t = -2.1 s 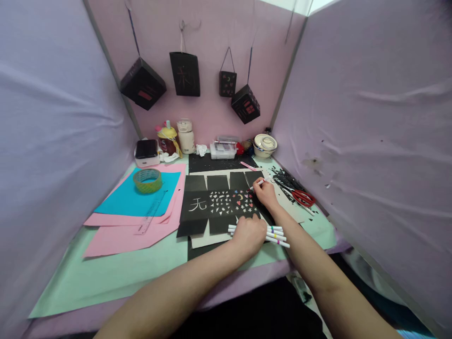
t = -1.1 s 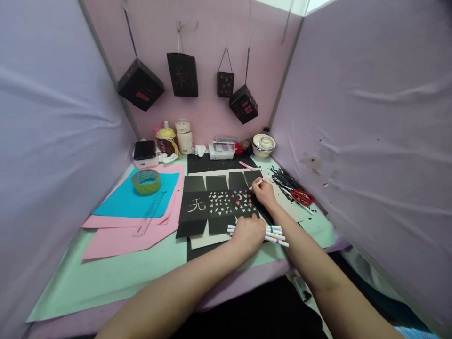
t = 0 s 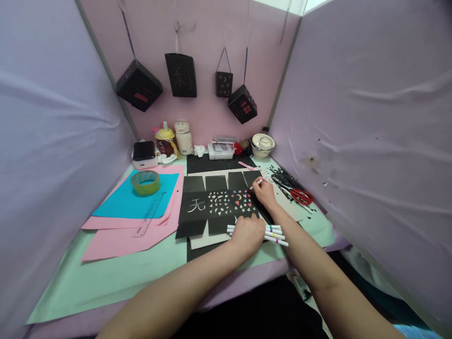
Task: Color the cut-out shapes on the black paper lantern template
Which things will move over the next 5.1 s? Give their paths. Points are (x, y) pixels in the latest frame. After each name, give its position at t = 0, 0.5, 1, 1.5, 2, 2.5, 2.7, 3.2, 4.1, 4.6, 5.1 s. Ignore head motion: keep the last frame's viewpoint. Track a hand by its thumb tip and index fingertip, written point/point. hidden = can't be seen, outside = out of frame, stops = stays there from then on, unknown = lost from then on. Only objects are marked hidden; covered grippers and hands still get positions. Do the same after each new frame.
white marker with pink tip: (256, 185) (256, 185) (255, 185) (256, 184) (255, 185) (255, 185) (255, 185) (256, 185) (256, 185) (275, 190) (272, 205)
right hand: (256, 183)/(254, 187) (256, 183)/(254, 187) (254, 183)/(253, 187) (254, 183)/(253, 187) (254, 183)/(253, 187) (255, 183)/(253, 187) (255, 183)/(253, 188) (254, 183)/(253, 187) (255, 183)/(254, 187) (270, 187)/(265, 183) (268, 201)/(263, 193)

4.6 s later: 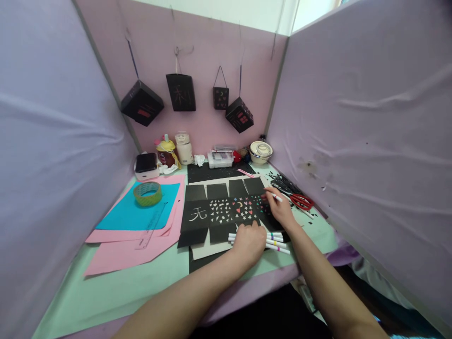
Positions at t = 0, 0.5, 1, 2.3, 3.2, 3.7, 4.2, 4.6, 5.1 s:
white marker with pink tip: (275, 197) (273, 212) (260, 190) (260, 194) stops
right hand: (269, 193)/(265, 189) (269, 208)/(264, 200) (256, 190)/(252, 193) (254, 198)/(254, 199) stops

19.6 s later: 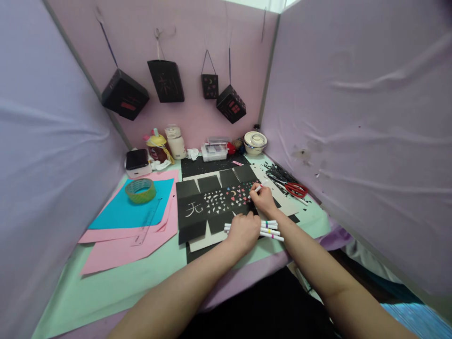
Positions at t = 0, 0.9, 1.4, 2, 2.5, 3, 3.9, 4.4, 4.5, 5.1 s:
white marker with pink tip: (257, 189) (256, 189) (256, 190) (256, 190) (256, 190) (256, 190) (270, 182) (253, 187) (252, 188) (242, 189)
bunch of white markers: (254, 229) (254, 229) (254, 229) (255, 229) (254, 229) (254, 229) (241, 200) (222, 206) (222, 207) (214, 205)
left hand: (255, 224)/(254, 226) (254, 225)/(254, 227) (254, 224)/(255, 227) (255, 224)/(255, 227) (254, 224)/(255, 227) (254, 225)/(255, 226) (248, 207)/(242, 209) (236, 210)/(228, 212) (235, 210)/(228, 213) (226, 195)/(227, 196)
right hand: (253, 192)/(254, 196) (252, 192)/(253, 196) (252, 192)/(252, 197) (251, 193)/(251, 196) (252, 193)/(252, 197) (252, 193)/(252, 197) (262, 182)/(260, 186) (244, 188)/(245, 196) (244, 189)/(244, 196) (239, 187)/(238, 192)

